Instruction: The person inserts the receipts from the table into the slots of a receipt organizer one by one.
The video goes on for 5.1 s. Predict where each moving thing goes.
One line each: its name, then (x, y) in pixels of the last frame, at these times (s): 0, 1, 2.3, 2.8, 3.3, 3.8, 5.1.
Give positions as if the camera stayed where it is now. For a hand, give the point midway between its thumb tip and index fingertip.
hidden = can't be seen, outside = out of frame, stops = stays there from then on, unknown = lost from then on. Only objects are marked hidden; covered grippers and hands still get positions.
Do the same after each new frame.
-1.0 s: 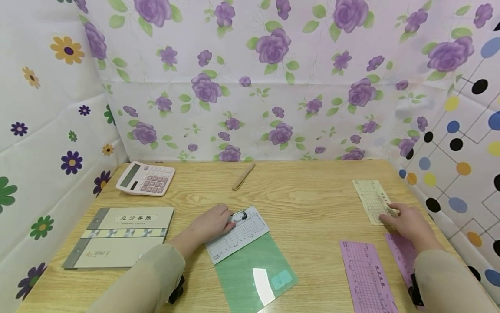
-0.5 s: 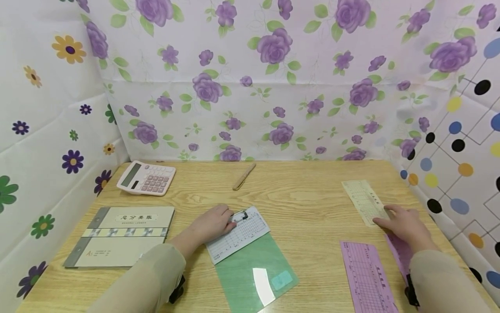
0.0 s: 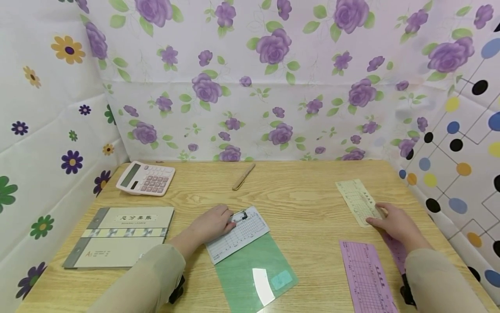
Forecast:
yellow receipt: (359, 203) (359, 203) (326, 190) (294, 213) (273, 226) (269, 240) (265, 242)
right hand: (364, 211) (362, 212) (326, 196) (291, 211) (277, 225) (281, 235) (274, 220)

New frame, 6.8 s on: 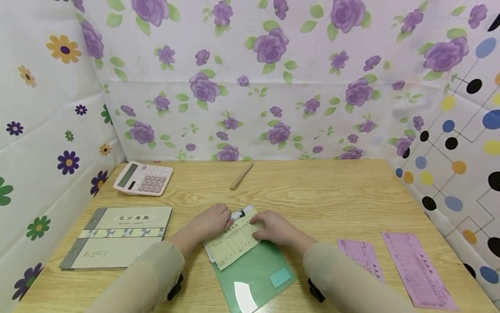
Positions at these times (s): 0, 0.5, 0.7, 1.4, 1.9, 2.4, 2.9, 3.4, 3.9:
pink receipt: (362, 259) (362, 259) (362, 259) (362, 259) (362, 259) (362, 259) (362, 259) (363, 273) (350, 254)
right hand: (248, 227) (247, 226) (247, 226) (245, 222) (254, 217) (293, 223) (329, 232) (340, 243) (316, 226)

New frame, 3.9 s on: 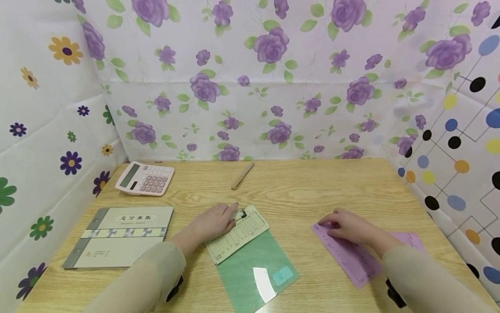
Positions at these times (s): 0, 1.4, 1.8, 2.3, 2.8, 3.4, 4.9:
pink receipt: (348, 256) (336, 246) (334, 242) (333, 238) (332, 236) (318, 220) (258, 239)
right hand: (318, 226) (342, 243) (339, 239) (339, 235) (339, 227) (325, 209) (271, 222)

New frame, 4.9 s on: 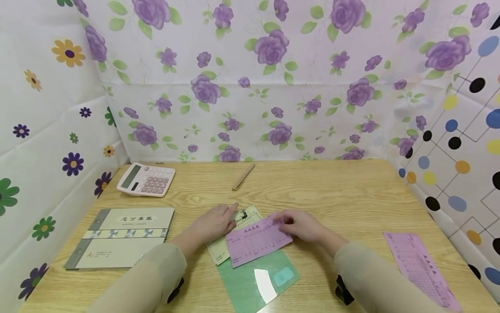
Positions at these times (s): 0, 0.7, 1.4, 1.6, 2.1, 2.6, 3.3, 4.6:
pink receipt: (259, 240) (241, 243) (237, 240) (236, 236) stops
pink receipt: (420, 271) (420, 271) (420, 271) (420, 271) (420, 271) (420, 271) (420, 271) (399, 261)
right hand: (272, 223) (256, 224) (249, 223) (247, 220) (247, 218) (266, 216) (333, 222) (361, 229)

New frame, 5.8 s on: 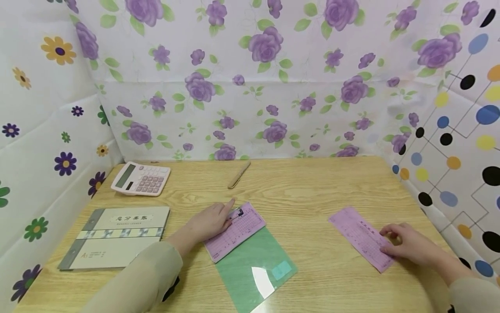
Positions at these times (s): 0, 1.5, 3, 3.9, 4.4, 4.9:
pink receipt: (362, 238) (356, 231) (312, 193) (266, 227) (251, 240) (238, 238)
right hand: (371, 239) (367, 229) (323, 190) (280, 210) (265, 218) (253, 219)

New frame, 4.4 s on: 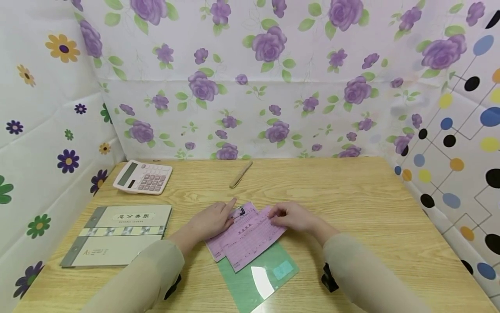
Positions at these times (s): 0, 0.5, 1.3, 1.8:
pink receipt: (253, 239) (240, 238) (235, 233) (234, 231)
right hand: (267, 218) (255, 219) (247, 219) (246, 216)

